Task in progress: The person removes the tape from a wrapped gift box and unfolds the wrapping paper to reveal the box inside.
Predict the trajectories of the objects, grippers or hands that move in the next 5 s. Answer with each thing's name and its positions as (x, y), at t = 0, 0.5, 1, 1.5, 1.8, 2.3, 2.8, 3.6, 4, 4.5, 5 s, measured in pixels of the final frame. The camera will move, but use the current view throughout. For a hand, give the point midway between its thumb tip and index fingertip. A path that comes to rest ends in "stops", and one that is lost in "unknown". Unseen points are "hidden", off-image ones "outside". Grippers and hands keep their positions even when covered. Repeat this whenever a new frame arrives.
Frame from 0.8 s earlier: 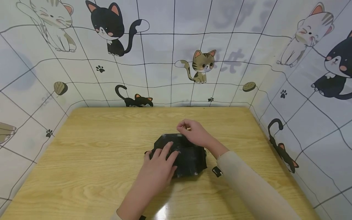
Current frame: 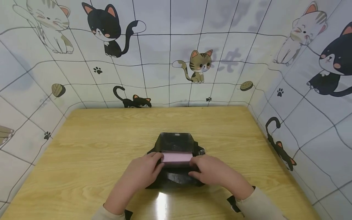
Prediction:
black wrapping paper: (176, 165) (176, 165) (176, 162) (177, 152) (176, 142) (175, 140) (175, 155) (178, 166) (177, 166) (178, 166) (177, 161)
pink gift box: (177, 157) (177, 157) (177, 157) (177, 148) (176, 140) (176, 138) (176, 140) (176, 143) stops
left hand: (166, 163) (167, 162) (166, 149) (165, 122) (166, 115) (165, 135) (159, 167) (163, 179) (163, 179) (163, 178) (164, 173)
right hand: (192, 172) (193, 166) (190, 149) (189, 122) (188, 114) (187, 135) (195, 160) (195, 151) (201, 140) (199, 135) (197, 133)

